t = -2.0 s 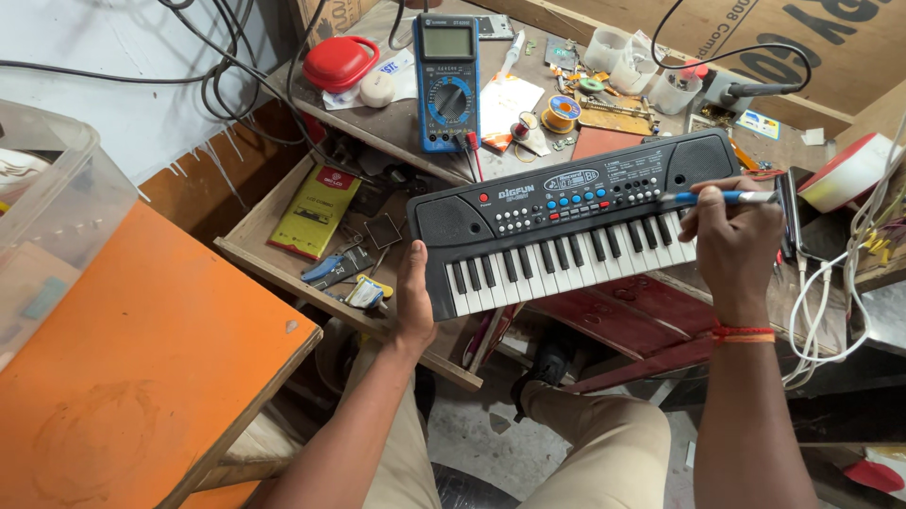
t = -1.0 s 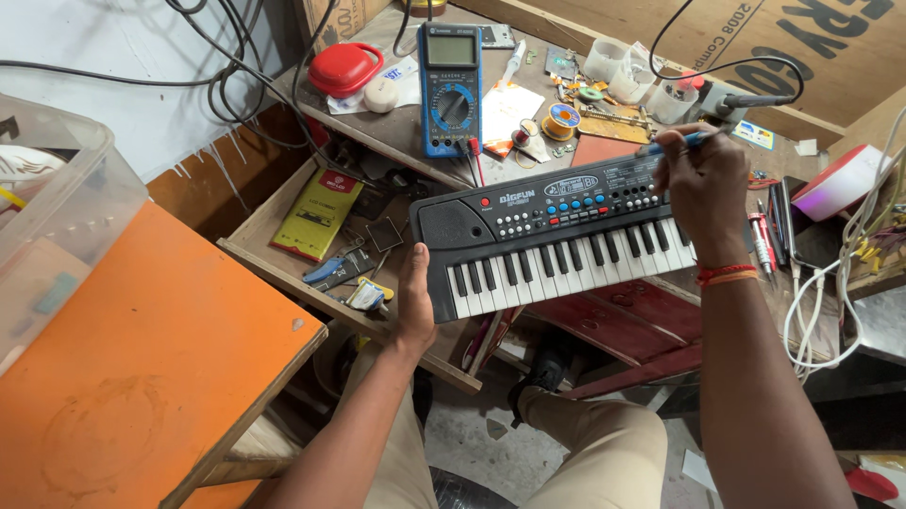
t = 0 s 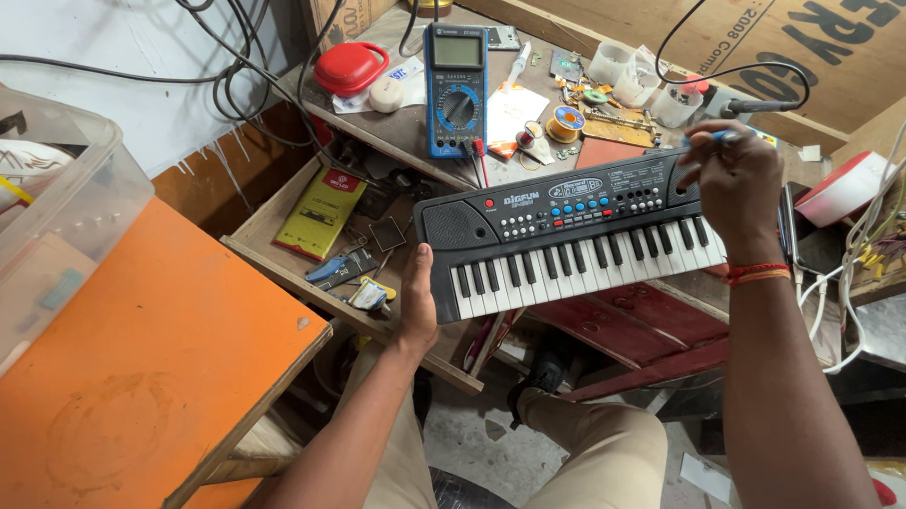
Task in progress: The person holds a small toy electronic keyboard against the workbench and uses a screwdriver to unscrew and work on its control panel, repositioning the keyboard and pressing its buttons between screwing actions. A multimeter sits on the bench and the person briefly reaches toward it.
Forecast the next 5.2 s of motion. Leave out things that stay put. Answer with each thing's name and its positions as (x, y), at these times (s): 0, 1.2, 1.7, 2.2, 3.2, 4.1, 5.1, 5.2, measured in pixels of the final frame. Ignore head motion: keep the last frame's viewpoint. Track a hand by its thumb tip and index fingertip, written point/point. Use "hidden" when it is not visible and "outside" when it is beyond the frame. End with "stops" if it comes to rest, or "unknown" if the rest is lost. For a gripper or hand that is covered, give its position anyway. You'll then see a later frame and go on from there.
blue-handled screwdriver-like tool: (716, 137) (708, 147) (675, 157) (641, 158) (628, 171) (624, 181) stops
right hand: (699, 131)/(688, 143) (688, 143)/(679, 150) (649, 157)/(643, 158) (630, 163)/(623, 162) (625, 167)/(618, 165) (618, 173)/(614, 177) (608, 177)/(606, 179) (609, 177)/(605, 177)

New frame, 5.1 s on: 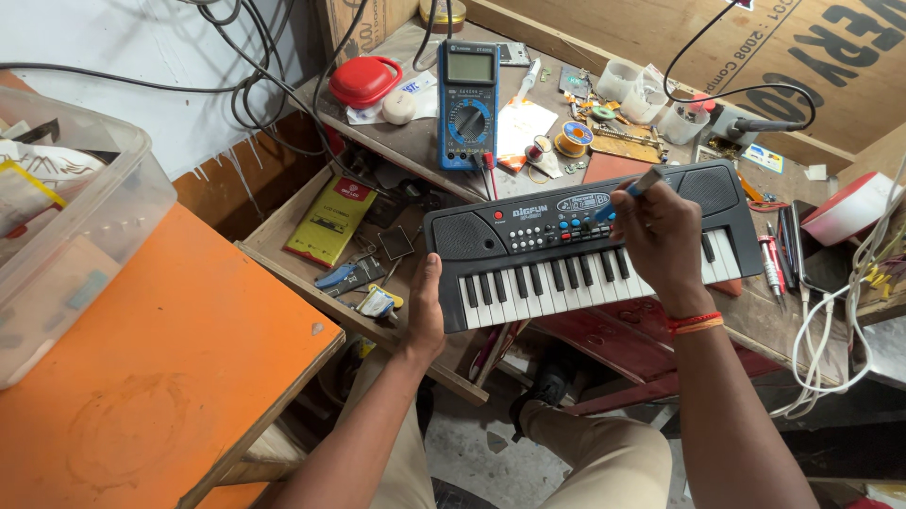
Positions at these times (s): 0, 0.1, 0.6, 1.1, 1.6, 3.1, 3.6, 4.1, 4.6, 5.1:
blue-handled screwdriver-like tool: (627, 198) (625, 193) (629, 194) (621, 188) (611, 205) (597, 196) (608, 193) (607, 205) (621, 197) (619, 198)
right hand: (615, 191)/(612, 193) (616, 192)/(612, 191) (611, 192)/(610, 191) (612, 193)/(607, 188) (604, 198)/(599, 202) (598, 198)/(595, 193) (606, 199)/(603, 190) stops

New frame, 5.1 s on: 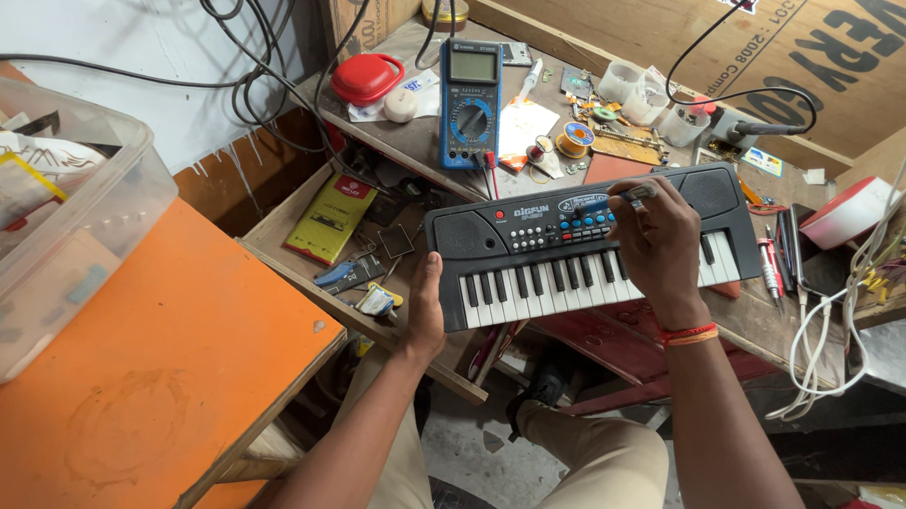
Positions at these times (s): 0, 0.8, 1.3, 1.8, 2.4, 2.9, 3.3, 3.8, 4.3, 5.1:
blue-handled screwdriver-like tool: (619, 199) (583, 200) (588, 176) (584, 183) (580, 186) (563, 185) (531, 216) (530, 197) (522, 190) (519, 179)
right hand: (611, 196)/(612, 195) (578, 204)/(579, 198) (583, 183)/(582, 177) (582, 183)/(585, 177) (572, 187)/(575, 179) (554, 193)/(555, 188) (530, 209)/(536, 205) (520, 202)/(527, 196) (522, 191)/(526, 181) (516, 187)/(516, 177)

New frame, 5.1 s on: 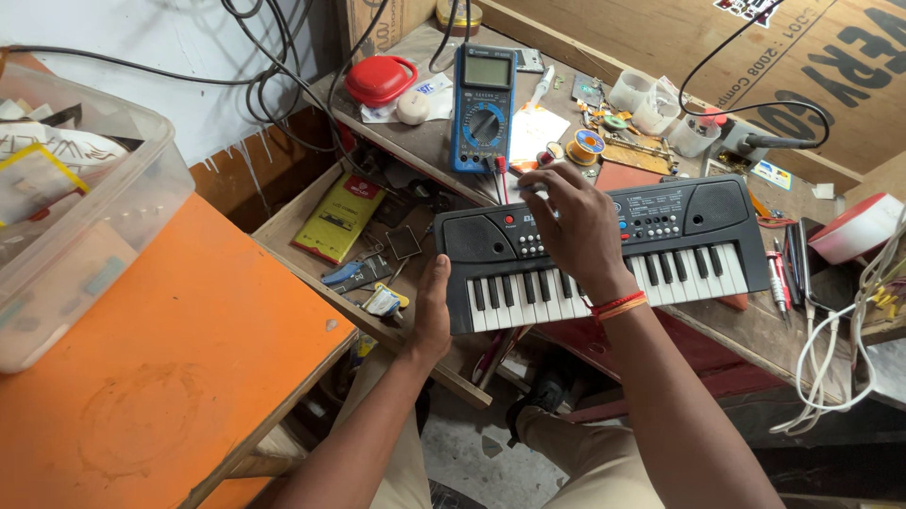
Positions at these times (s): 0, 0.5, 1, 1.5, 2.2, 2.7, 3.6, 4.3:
blue-handled screwdriver-like tool: (527, 184) (529, 206) (543, 200) (547, 198) (551, 195) (551, 209) (568, 196) (574, 203)
right hand: (523, 193)/(524, 183) (527, 199)/(536, 191) (541, 199)/(541, 189) (544, 203)/(546, 195) (552, 197)/(555, 188) (556, 197)/(557, 189) (573, 191)/(574, 179) (574, 194)/(577, 186)

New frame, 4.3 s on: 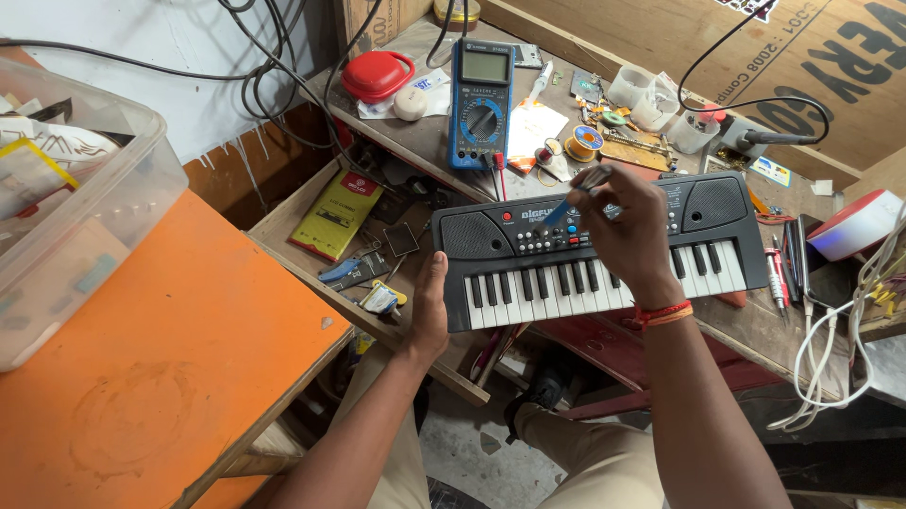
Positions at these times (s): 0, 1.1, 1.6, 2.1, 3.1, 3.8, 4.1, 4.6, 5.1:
blue-handled screwdriver-like tool: (572, 199) (580, 202) (599, 190) (621, 172) (585, 176) (482, 178) (468, 168) (455, 187) (471, 164)
left hand: (436, 253)/(464, 245) (437, 254)/(463, 244) (438, 253)/(465, 246) (438, 254)/(466, 245) (439, 253)/(464, 245) (439, 256)/(455, 247) (437, 255)/(455, 244) (424, 257)/(435, 255) (429, 257)/(439, 252)
right hand: (572, 191)/(576, 183) (580, 191)/(583, 184) (597, 181)/(601, 177) (614, 178)/(618, 170) (588, 164)/(593, 157) (476, 167)/(490, 163) (455, 171)/(472, 168) (450, 196)/(455, 185) (460, 167)/(474, 163)

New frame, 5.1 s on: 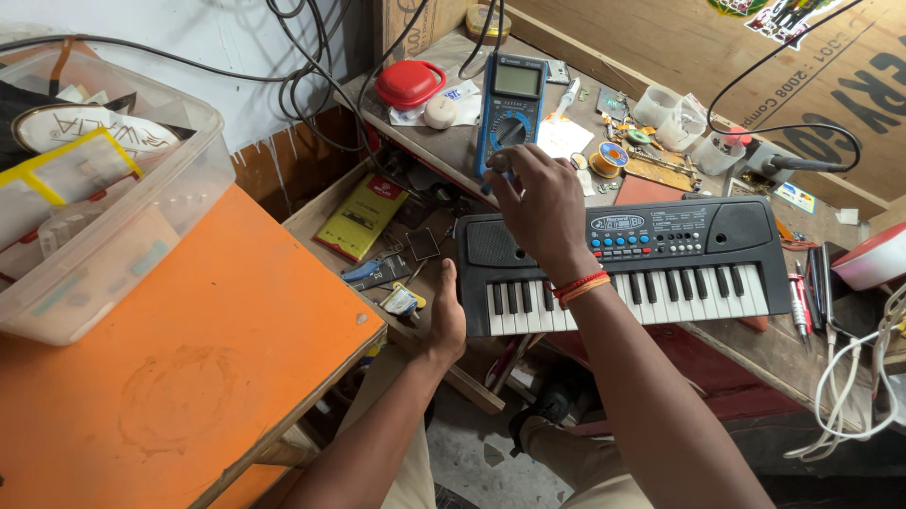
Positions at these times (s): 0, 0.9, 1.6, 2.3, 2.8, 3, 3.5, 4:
blue-handled screwdriver-like tool: (493, 174) (491, 187) (477, 254) (495, 186) (511, 182) (519, 179) (509, 191) (523, 191)
right hand: (482, 176)/(495, 173) (488, 181)/(500, 177) (474, 246)/(477, 227) (491, 184)/(501, 180) (510, 175)/(521, 174) (509, 173)/(521, 173) (514, 177)/(528, 178) (526, 178)/(536, 180)

